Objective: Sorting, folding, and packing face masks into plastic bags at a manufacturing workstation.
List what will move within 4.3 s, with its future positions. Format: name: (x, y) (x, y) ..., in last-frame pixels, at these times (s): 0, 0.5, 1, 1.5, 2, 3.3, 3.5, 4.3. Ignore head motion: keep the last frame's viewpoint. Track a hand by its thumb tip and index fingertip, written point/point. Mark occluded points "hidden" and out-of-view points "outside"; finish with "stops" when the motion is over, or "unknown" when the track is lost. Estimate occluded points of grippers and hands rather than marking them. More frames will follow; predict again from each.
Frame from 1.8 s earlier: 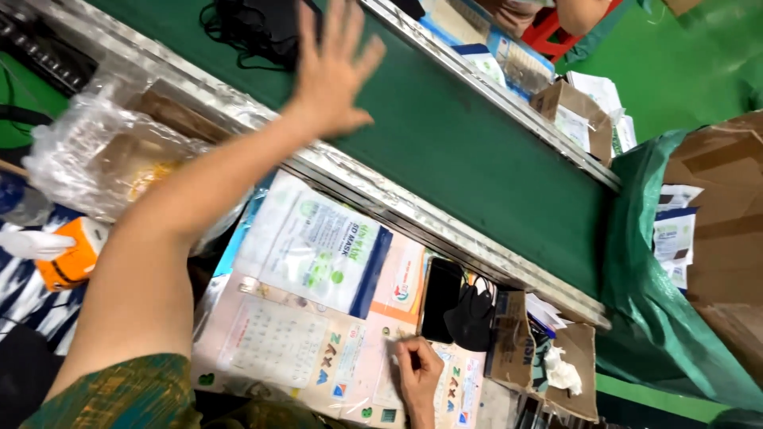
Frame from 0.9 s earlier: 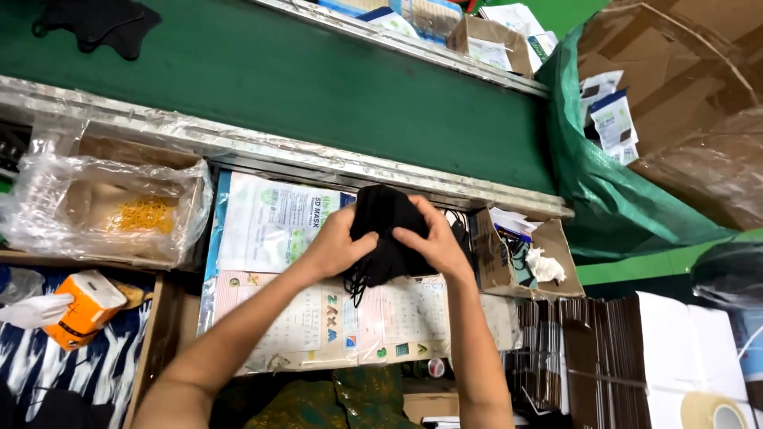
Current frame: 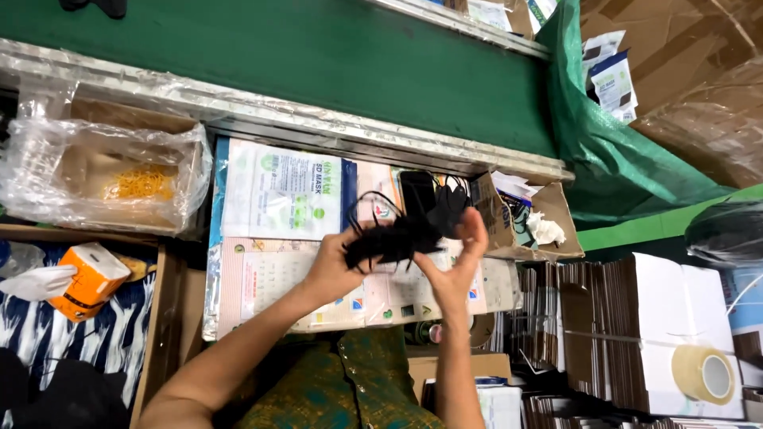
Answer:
stack of black face masks: (396, 238) (385, 269) (395, 270) (415, 245) (425, 236) (437, 253) hidden hidden
white and blue plastic mask bag: (290, 193) (290, 193) (290, 193) (275, 206) (318, 205) (371, 257) (395, 269) (422, 283)
left hand: (379, 255)/(381, 229) (376, 288)/(380, 229) (385, 284)/(400, 221) (365, 202)/(359, 188) (367, 224)/(368, 217) (407, 269)/(424, 239) (421, 271)/(420, 251) (443, 263)/(439, 259)
right hand: (417, 251)/(466, 212) (383, 281)/(387, 247) (384, 282)/(403, 237) (392, 260)/(399, 249) (401, 256)/(417, 235) (418, 271)/(419, 254) (422, 274)/(418, 261) (458, 264)/(460, 266)

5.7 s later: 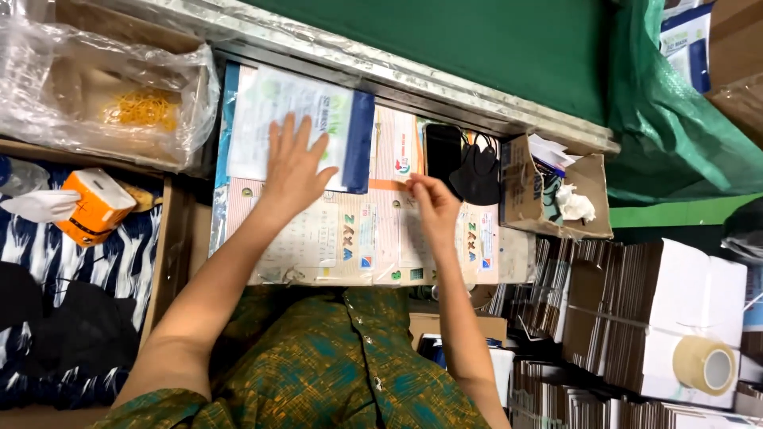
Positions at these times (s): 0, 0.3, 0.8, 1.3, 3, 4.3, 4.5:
stack of black face masks: hidden hidden outside outside outside (449, 225) (423, 227)
white and blue plastic mask bag: (303, 131) (295, 145) (306, 148) (310, 124) stops
left hand: (335, 171)/(326, 135) (330, 176)/(329, 140) (341, 116)/(341, 95) outside outside (403, 221)/(418, 183) (394, 222)/(414, 184)
right hand: (417, 185)/(412, 176) (368, 188)/(374, 167) (356, 185)/(359, 166) (389, 181)/(387, 171) (420, 153)/(460, 125) (420, 231)/(473, 200) (402, 234)/(420, 214)

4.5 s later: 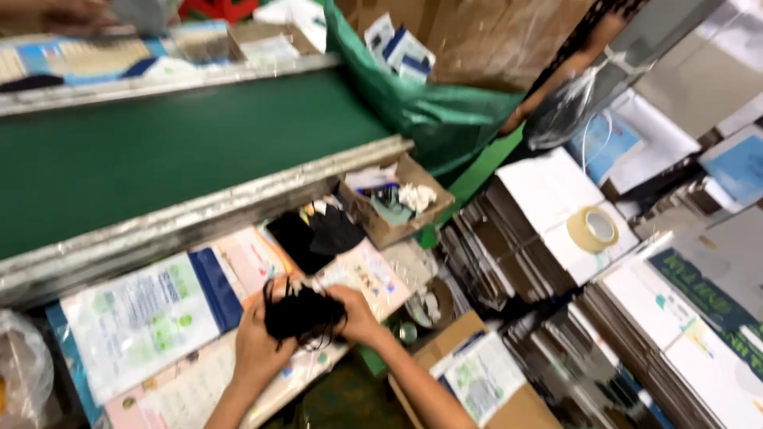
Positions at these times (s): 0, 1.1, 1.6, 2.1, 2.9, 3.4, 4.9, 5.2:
stack of black face masks: (303, 315) (272, 336) (301, 266) (284, 281) hidden hidden hidden hidden
white and blue plastic mask bag: (153, 316) (153, 316) (181, 300) (212, 306) (292, 315) (274, 307) hidden hidden
left hand: (295, 327)/(282, 287) (306, 340)/(297, 290) (245, 282)/(234, 276) (262, 292)/(264, 289) (298, 317)/(272, 239) (289, 299)/(287, 277) (281, 282)/(259, 245) (276, 303)/(262, 269)
right hand: (318, 326)/(319, 299) (292, 338)/(273, 273) (312, 278)/(320, 255) (287, 288)/(290, 270) (318, 306)/(322, 299) (298, 297)/(289, 287) (326, 198)/(318, 194) (312, 262)/(308, 255)

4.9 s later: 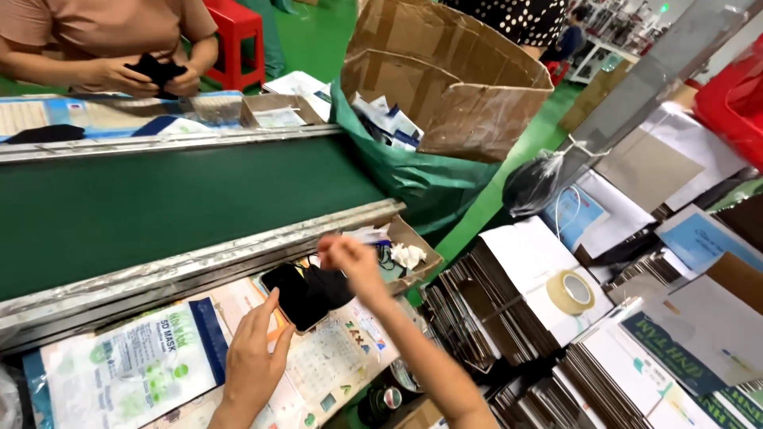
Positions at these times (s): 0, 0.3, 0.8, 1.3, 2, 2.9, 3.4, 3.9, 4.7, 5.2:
stack of black face masks: hidden hidden hidden hidden hidden outside outside (181, 329) (247, 378) outside
left hand: (291, 330)/(272, 292) (277, 355)/(264, 320) (250, 352)/(241, 325) (157, 298)/(143, 276) (69, 307)/(38, 288) (21, 295)/outside unknown
right hand: (334, 247)/(325, 244) (314, 312)/(310, 306) (297, 341)/(295, 332) (298, 360)/(301, 348) (251, 394)/(244, 373) (258, 390)/(254, 382) (256, 382)/(253, 376) (234, 300)/(230, 248) (290, 372)/(295, 344) outside/(268, 396)

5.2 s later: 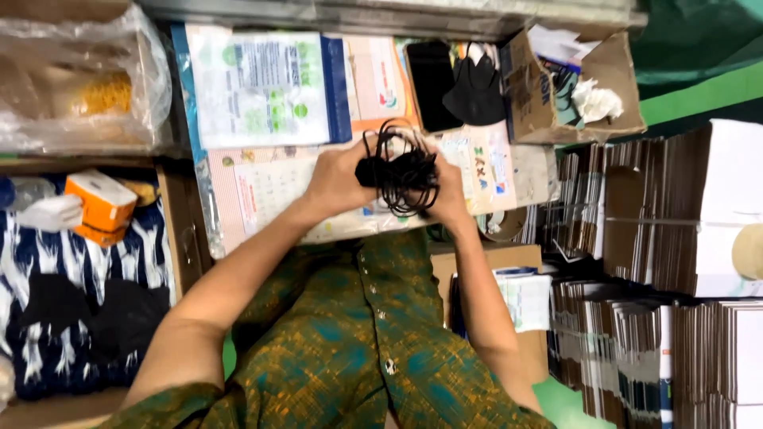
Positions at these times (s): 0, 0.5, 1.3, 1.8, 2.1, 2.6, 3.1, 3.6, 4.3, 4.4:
stack of black face masks: (398, 173) (395, 203) (436, 139) (444, 135) hidden hidden hidden hidden hidden hidden
white and blue plastic mask bag: (272, 88) (272, 88) (332, 97) (371, 126) (440, 195) (404, 190) (404, 207) (321, 224) hidden hidden
white and blue plastic mask bag: hidden hidden (308, 88) (308, 88) (308, 88) (308, 88) (308, 88) (308, 88) (319, 68) (326, 72)
left hand: (389, 180)/(389, 140) (382, 197)/(381, 187) (387, 113)/(390, 109) (428, 127)/(436, 66) (456, 167)/(459, 122) (438, 172)/(446, 141) (464, 167)/(451, 151) (381, 141)/(362, 108) (407, 158)/(393, 120) (407, 155)/(392, 121)
right hand: (400, 187)/(405, 147) (383, 188)/(406, 122) (431, 150)/(439, 127) (447, 152)/(451, 120) (456, 175)/(465, 168) (450, 177)/(442, 165) (475, 154)/(484, 165) (450, 134)/(455, 145) outside/(514, 0) (479, 38)/(464, 45)

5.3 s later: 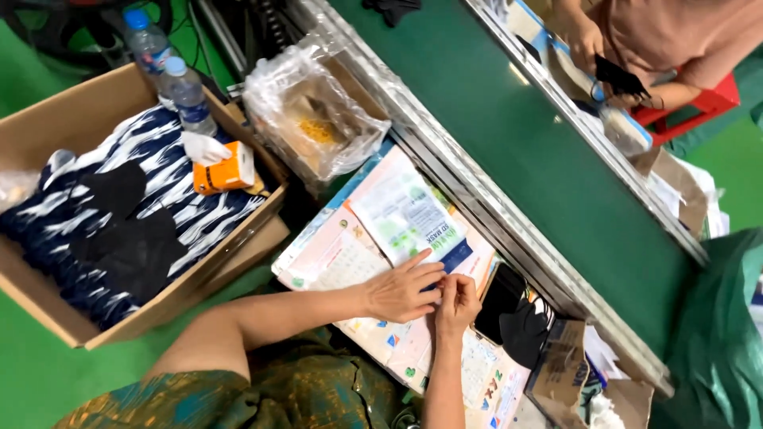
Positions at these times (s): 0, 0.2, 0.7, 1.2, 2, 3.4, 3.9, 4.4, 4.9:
stack of black face masks: (392, 8) hidden hidden hidden hidden hidden (406, 348) (452, 323) (414, 337)
white and blue plastic mask bag: (411, 218) (409, 213) (402, 210) (395, 212) (411, 219) stops
left hand: (430, 311)/(435, 295) (431, 307)/(433, 291) (426, 292)/(432, 278) (413, 292)/(424, 286) (458, 227)/(467, 225) unknown
right hand: (452, 278)/(449, 279) (450, 275)/(448, 276) (481, 274)/(485, 283) (438, 267)/(442, 276) (446, 280)/(446, 282) (469, 298)/(482, 284) (429, 348)/(443, 321) (457, 342)/(480, 342) (407, 351)/(426, 334)

